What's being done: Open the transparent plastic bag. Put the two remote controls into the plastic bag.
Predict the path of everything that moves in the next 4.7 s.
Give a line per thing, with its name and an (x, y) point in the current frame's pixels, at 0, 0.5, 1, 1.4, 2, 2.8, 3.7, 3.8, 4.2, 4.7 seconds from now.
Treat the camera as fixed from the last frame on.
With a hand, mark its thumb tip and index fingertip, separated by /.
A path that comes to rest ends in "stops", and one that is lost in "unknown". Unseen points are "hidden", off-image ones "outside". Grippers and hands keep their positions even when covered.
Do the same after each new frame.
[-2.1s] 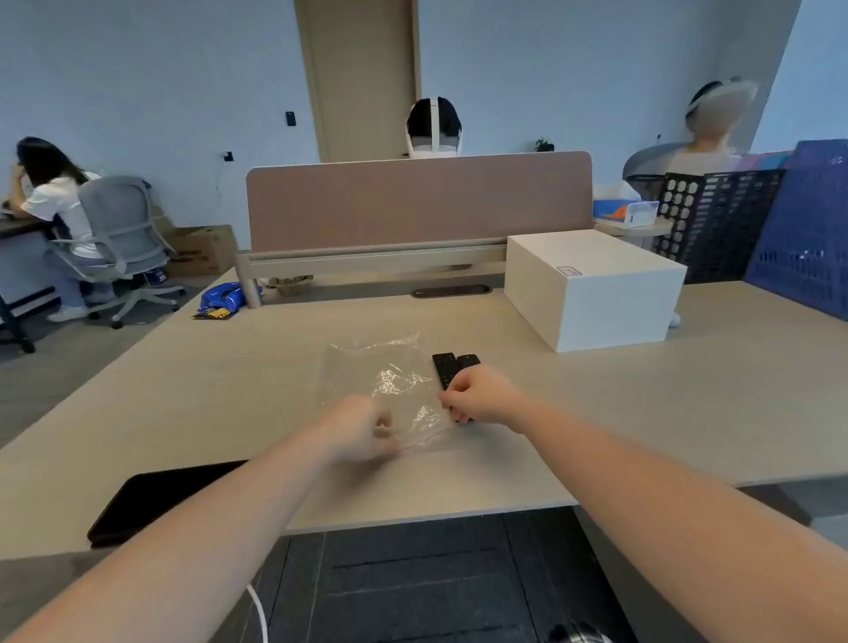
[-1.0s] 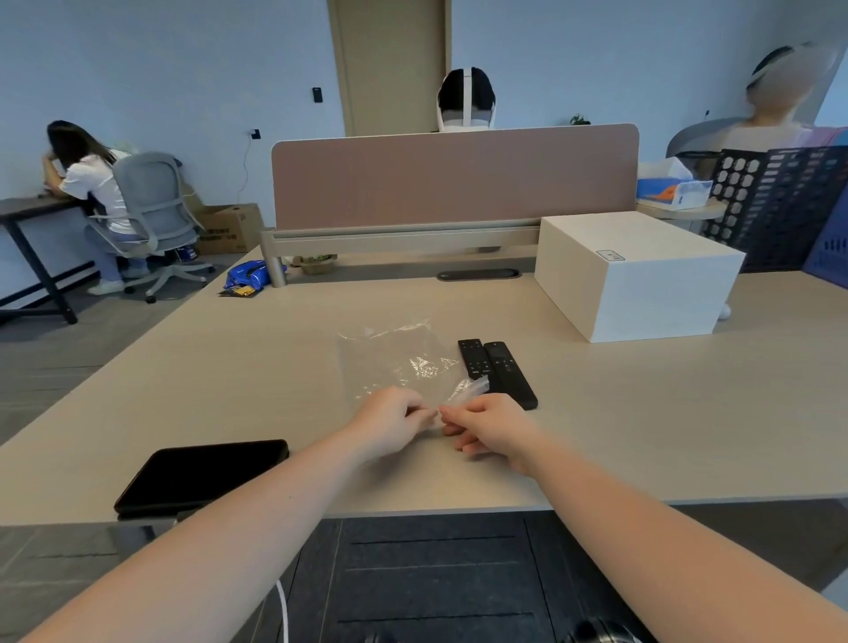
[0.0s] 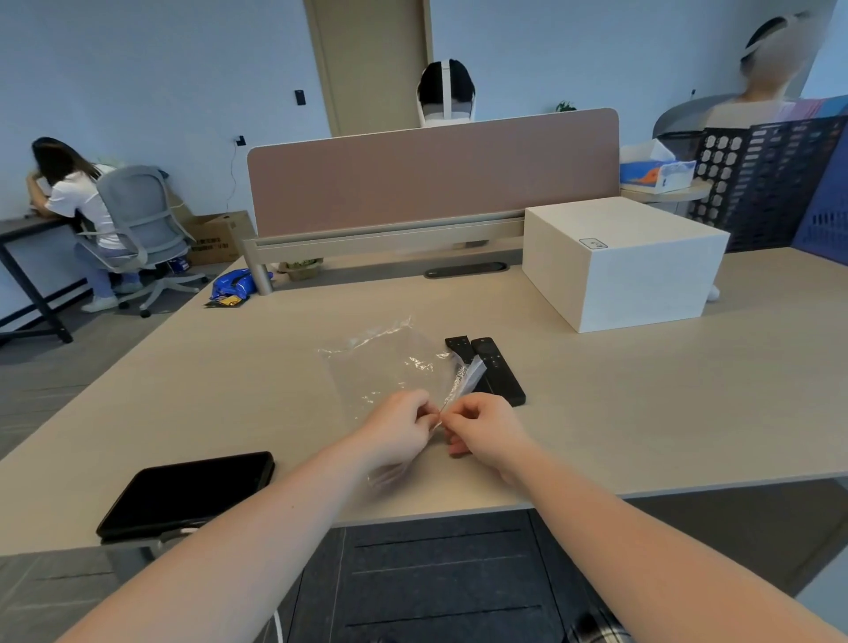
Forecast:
transparent zip plastic bag: (398, 384) (398, 384) (405, 379) (389, 380) (391, 375) (394, 376) (425, 361) stops
slim black remote control: (465, 361) (465, 361) (465, 361) (465, 361) (465, 370) (481, 336) (441, 381) (439, 380) (402, 372) (388, 364)
left hand: (435, 412)/(435, 420) (439, 418)/(436, 428) (400, 385)/(398, 379) (351, 360)/(352, 371) (357, 407)/(382, 370) (370, 382)/(362, 404) (406, 361)/(415, 371) (409, 364)/(416, 379) (401, 380)/(406, 395) (403, 383)/(408, 395)
right hand: (444, 414)/(441, 424) (440, 406)/(448, 424) (458, 419)/(456, 429) (460, 416)/(457, 428) (465, 398)/(483, 391) (500, 362)/(503, 347) (444, 385)/(442, 386) (433, 387)/(441, 388) (408, 413)/(429, 414) (419, 408)/(410, 411)

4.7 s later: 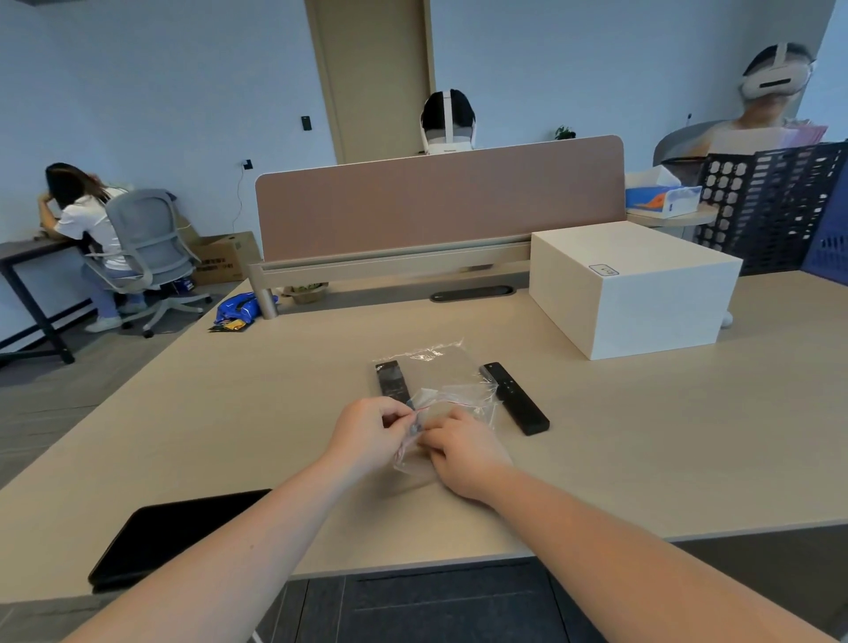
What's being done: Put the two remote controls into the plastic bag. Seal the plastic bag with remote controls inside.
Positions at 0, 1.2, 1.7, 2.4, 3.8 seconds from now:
rounded black remote control: (515, 396) (524, 378) (478, 416) (468, 425) (427, 390)
left hand: (412, 416)/(417, 429) (402, 411)/(406, 428) (403, 395)/(406, 418) (421, 407)/(422, 423) (427, 458)/(413, 429)
right hand: (429, 442)/(418, 444) (537, 397)/(543, 373) (509, 443)/(505, 415) (470, 438)/(494, 439) (514, 418)/(515, 425)

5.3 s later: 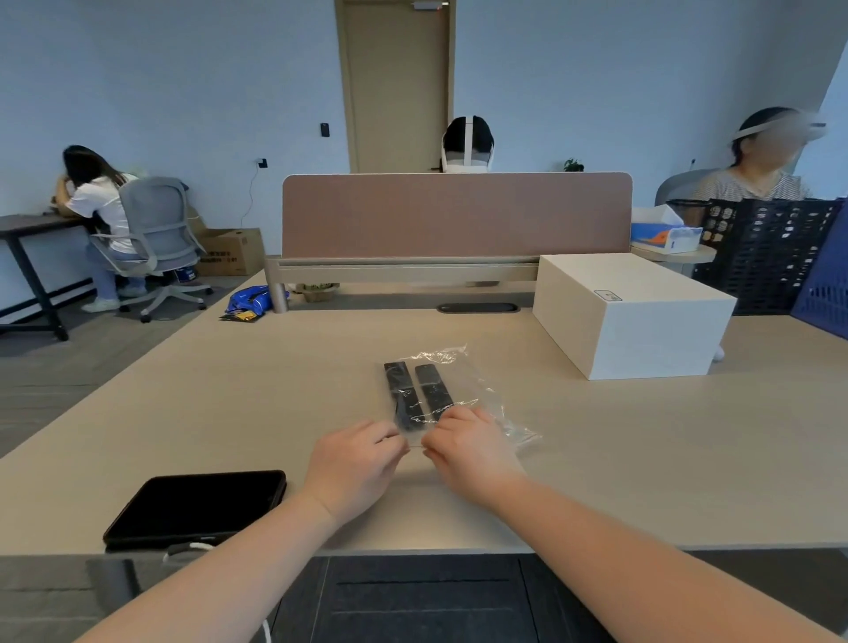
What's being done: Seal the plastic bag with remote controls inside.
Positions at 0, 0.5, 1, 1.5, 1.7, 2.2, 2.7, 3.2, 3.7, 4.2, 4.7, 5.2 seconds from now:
transparent zip plastic bag: (453, 400) (449, 402) (448, 400) (447, 400) (445, 399) (447, 401) (439, 400) (437, 401) (437, 406) (440, 408) (450, 415) (458, 425)
left hand: (404, 444)/(396, 450) (403, 445)/(395, 453) (402, 449)/(400, 458) (393, 456)/(394, 463) (393, 444)/(394, 452) (390, 448)/(390, 458) (388, 444)/(386, 457) (387, 453)/(381, 465) (378, 463)/(370, 480) (365, 486)/(371, 489) (382, 485)/(381, 498) (423, 476)/(403, 477)
right hand: (430, 477)/(436, 470) (415, 459)/(424, 474) (415, 469)/(422, 477) (424, 483)/(422, 479) (410, 449)/(416, 463) (418, 463)/(416, 465) (457, 446)/(457, 453) (467, 446)/(476, 442) (471, 452)/(471, 455) (509, 449)/(510, 457) (540, 443)/(545, 447) (547, 469)/(539, 471)

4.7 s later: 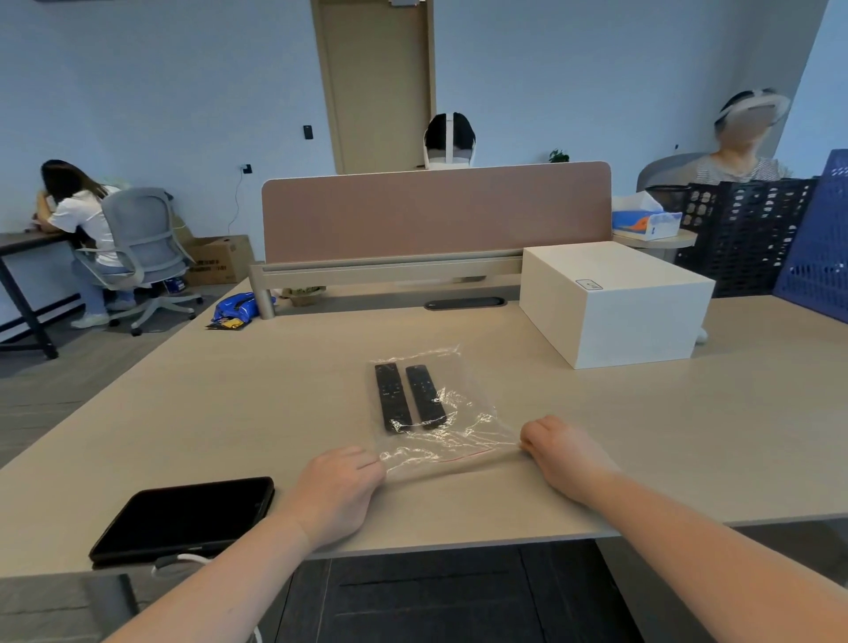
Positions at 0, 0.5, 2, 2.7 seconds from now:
transparent zip plastic bag: (435, 412) (442, 422) (495, 343) (491, 343)
slim black remote control: (394, 398) (394, 398) (473, 331) (473, 329)
rounded black remote control: (427, 396) (427, 396) (492, 331) (493, 329)
left hand: (369, 486)/(369, 498) (406, 475)/(390, 477) (483, 362)/(469, 326) (476, 367)/(450, 342)
right hand: (525, 435)/(531, 439) (531, 460)/(525, 462) (524, 355)/(532, 350) (533, 359)/(545, 356)

